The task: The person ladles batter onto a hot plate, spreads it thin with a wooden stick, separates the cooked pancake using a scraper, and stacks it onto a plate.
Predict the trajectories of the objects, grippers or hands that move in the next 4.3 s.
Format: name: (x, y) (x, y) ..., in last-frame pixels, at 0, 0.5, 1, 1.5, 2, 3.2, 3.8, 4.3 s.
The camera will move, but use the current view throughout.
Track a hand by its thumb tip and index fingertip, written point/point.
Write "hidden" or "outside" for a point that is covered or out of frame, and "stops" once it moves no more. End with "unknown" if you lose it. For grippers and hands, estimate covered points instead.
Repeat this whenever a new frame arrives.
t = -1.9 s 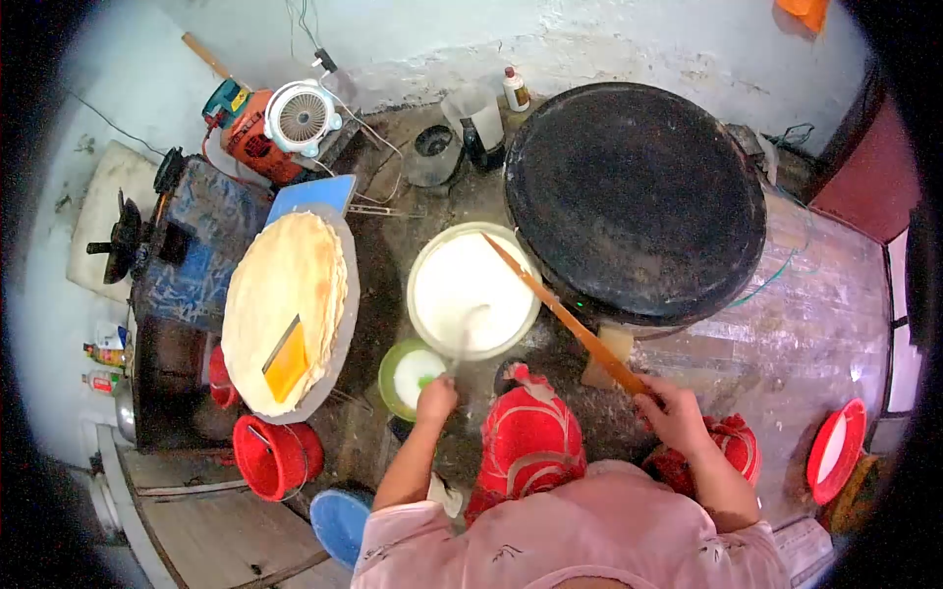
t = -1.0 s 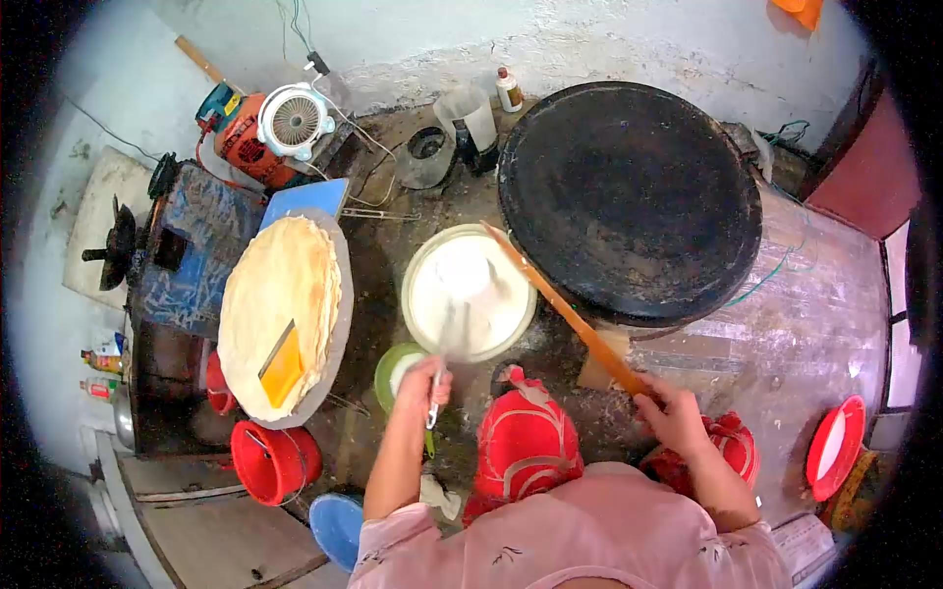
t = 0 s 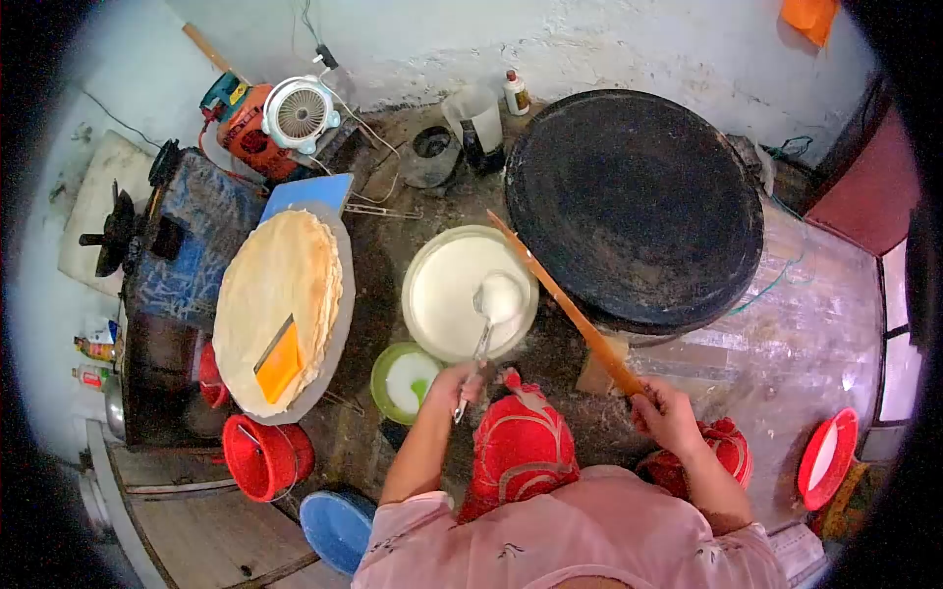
metal ladle: (483, 339) (408, 338) (459, 329) (414, 344) (449, 191) (541, 212) (529, 122) (475, 241)
long wooden spreading stick: (575, 314) (583, 301) (581, 297) (616, 303) (648, 271) (621, 228) (616, 210) (592, 187)
left hand: (472, 362)/(483, 364) (390, 380)/(413, 375) (447, 355)/(457, 352) (402, 380)/(417, 369) (434, 239)/(449, 228) (551, 234)/(539, 218) (520, 155)/(542, 131) (461, 287)/(482, 266)
right hand: (638, 398)/(635, 384) (641, 395)/(639, 381) (647, 384)/(640, 379) (680, 393)/(681, 380) (699, 349)/(700, 326) (668, 273)/(661, 253) (657, 251)/(642, 225) (635, 237)/(624, 211)

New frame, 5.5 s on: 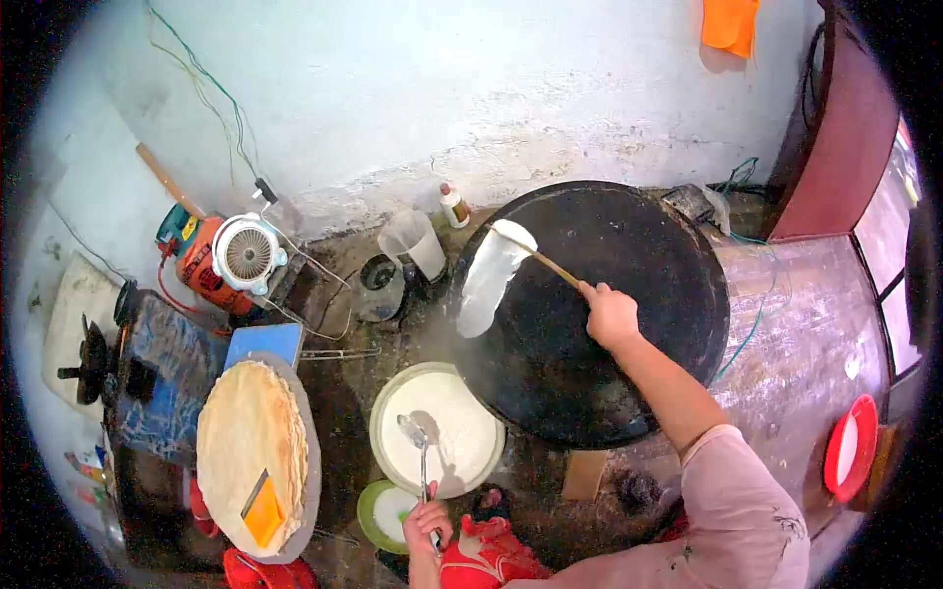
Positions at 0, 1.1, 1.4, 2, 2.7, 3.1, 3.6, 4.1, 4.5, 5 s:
metal ladle: (423, 471) (425, 461) (425, 459) (420, 457) (415, 469) (393, 480) (417, 480) (419, 481) (414, 489) (413, 495)
long wooden spreading stick: (554, 267) (597, 256) (609, 253) (622, 238) (644, 245) (689, 265) (675, 258) (668, 272) (628, 280) (604, 305)
left hand: (419, 500)/(433, 485) (418, 499)/(426, 496) (419, 503)/(413, 513) (417, 501)/(412, 508) (414, 499)/(409, 507) (393, 509)/(389, 519) (409, 520)/(408, 538) (414, 515)/(423, 529) (416, 519)/(429, 508) (413, 523)/(427, 511)
right hand: (590, 316)/(581, 294) (612, 314)/(613, 283) (618, 315)/(623, 287) (629, 299)/(635, 268) (649, 296)/(654, 270) (708, 313)/(707, 296) (698, 283)/(692, 273) (695, 305)/(688, 293) (655, 309)/(650, 298) (636, 330)/(631, 322)

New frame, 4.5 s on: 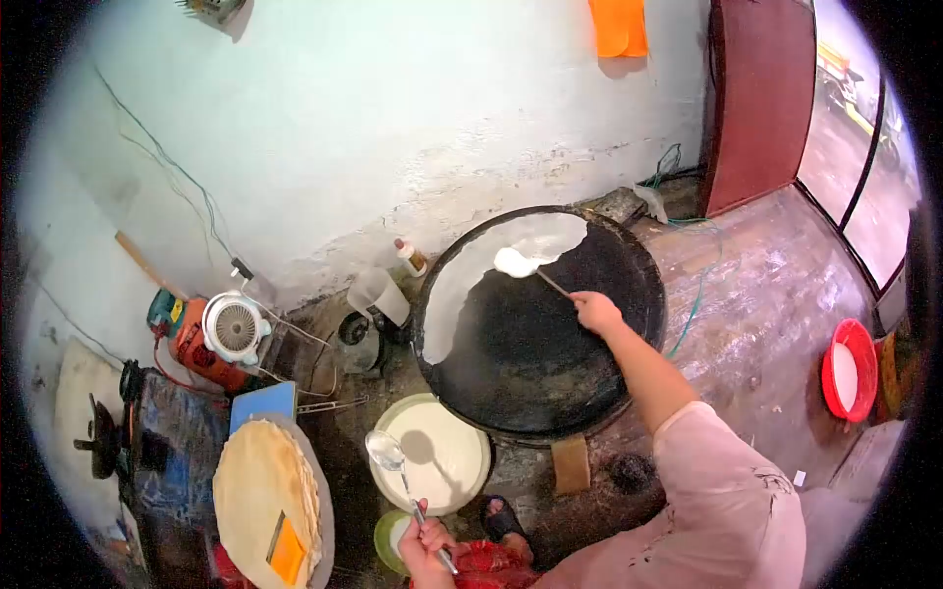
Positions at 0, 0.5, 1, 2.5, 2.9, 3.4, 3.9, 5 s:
metal ladle: (407, 489) (406, 493) (405, 495) (395, 518) (390, 522) (395, 522) (403, 520) (419, 513)
long wooden spreading stick: (554, 284) (535, 308) (529, 323) (491, 400) (463, 419) (490, 452) (502, 442) (560, 433)
left hand: (414, 516)/(422, 504) (411, 519)/(420, 505) (412, 522)/(420, 508) (400, 544)/(410, 532) (395, 549)/(406, 537) (400, 548)/(409, 537) (405, 546)/(415, 535) (421, 536)/(432, 524)
right hand: (583, 302)/(579, 295) (566, 323)/(563, 317) (571, 341)/(567, 332) (533, 463)/(528, 434) (478, 464)/(473, 426) (497, 491)/(497, 454) (525, 484)/(514, 449) (601, 467)/(589, 447)

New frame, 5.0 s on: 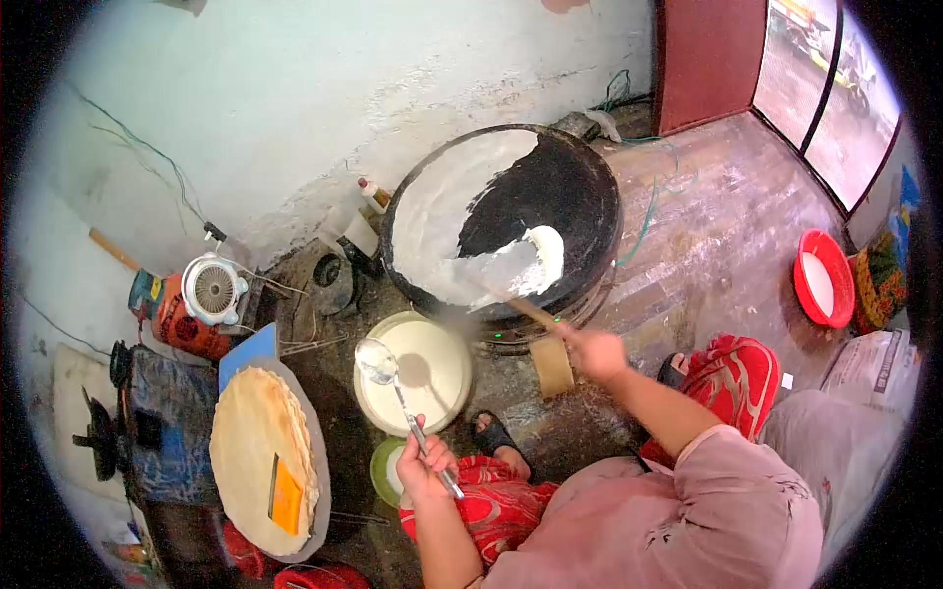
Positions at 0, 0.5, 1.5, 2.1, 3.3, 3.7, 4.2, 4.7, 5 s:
metal ladle: (404, 406) (412, 396) (432, 357) (432, 346) (431, 346) (429, 362) (422, 369) (418, 376) (418, 382)
long wooden spreading stick: (532, 311) (590, 249) (596, 166) (603, 167) (566, 168) (570, 175) (530, 197) (518, 219) (517, 235)
left hand: (409, 434)/(418, 417) (416, 423)/(428, 408) (432, 381)/(444, 363) (435, 371)/(447, 360) (433, 376)/(444, 362) (430, 388)/(441, 371) (426, 400)/(436, 383) (423, 404)/(432, 389) (423, 408)/(431, 393)
right hand: (579, 344)/(563, 322) (632, 294)/(617, 271) (636, 190)/(619, 178) (630, 175)/(614, 169) (596, 175)/(589, 176) (598, 190)/(593, 188) (557, 209)/(552, 206) (562, 227)/(555, 223) (557, 233)/(550, 230)

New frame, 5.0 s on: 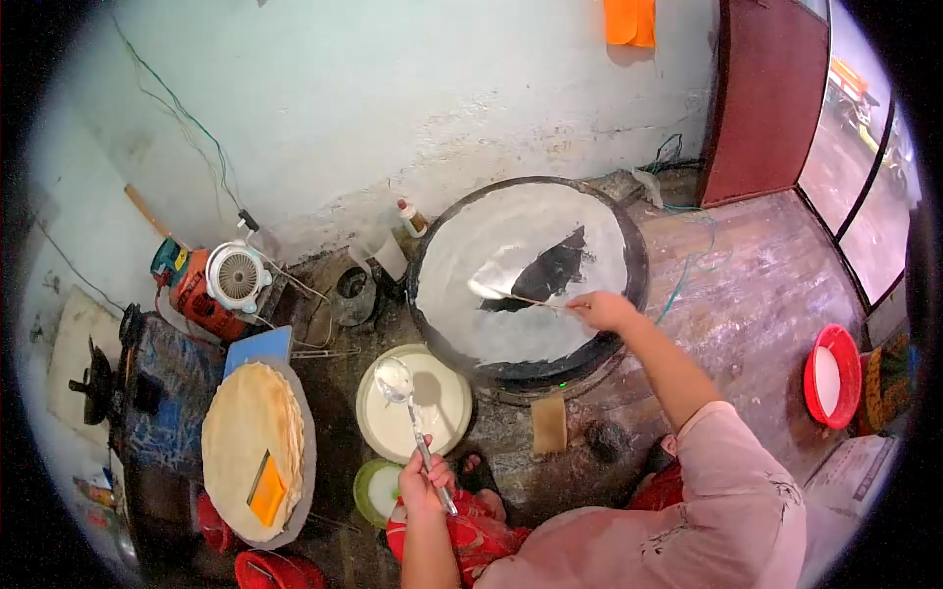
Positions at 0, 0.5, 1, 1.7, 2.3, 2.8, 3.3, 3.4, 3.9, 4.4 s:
metal ladle: (415, 427) (417, 431) (414, 430) (427, 420) (436, 417) (439, 425) (439, 435) (443, 439) (464, 426) (485, 379)
long wooden spreading stick: (539, 303) (520, 325) (575, 285) (609, 276) (626, 284) (625, 301) (581, 347) (564, 352) (563, 356) (538, 370)
left hand: (415, 451)/(425, 439) (415, 453)/(426, 441) (412, 454)/(424, 442) (420, 449)/(434, 437) (426, 446)/(438, 434) (428, 448)/(441, 436) (431, 454)/(445, 443) (434, 455)/(448, 445) (461, 438)/(470, 433) (495, 389)/(501, 383)
right hand: (579, 309)/(573, 303) (563, 360)/(548, 339) (603, 335)/(597, 316) (632, 325)/(629, 305) (666, 305)/(658, 300) (632, 333)/(628, 324) (604, 371)/(602, 362) (591, 371)/(588, 361) (574, 380)/(573, 371) (552, 396)/(551, 383)

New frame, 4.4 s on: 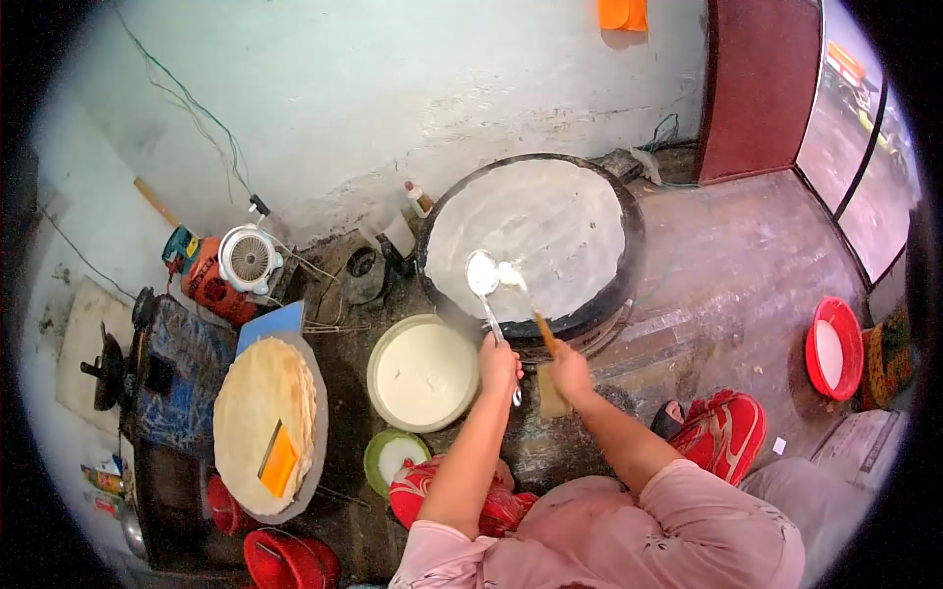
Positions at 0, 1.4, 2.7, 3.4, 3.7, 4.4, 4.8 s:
metal ladle: (492, 321) (422, 410) stops
long wooden spreading stick: (542, 325) (602, 327) (620, 294) (592, 328) (582, 308) (630, 331) (566, 299)
left hand: (503, 340)/(508, 336) (393, 424)/(400, 425) (458, 358)/(470, 354) (462, 361)/(475, 355) (458, 363)/(471, 358) (459, 369)/(471, 362) (482, 374)/(492, 367)
right hand: (557, 350)/(555, 338) (612, 362)/(613, 330) (632, 312)/(626, 302) (610, 354)/(601, 342) (604, 346)/(599, 327) (624, 360)/(625, 337) (582, 357)/(584, 318)

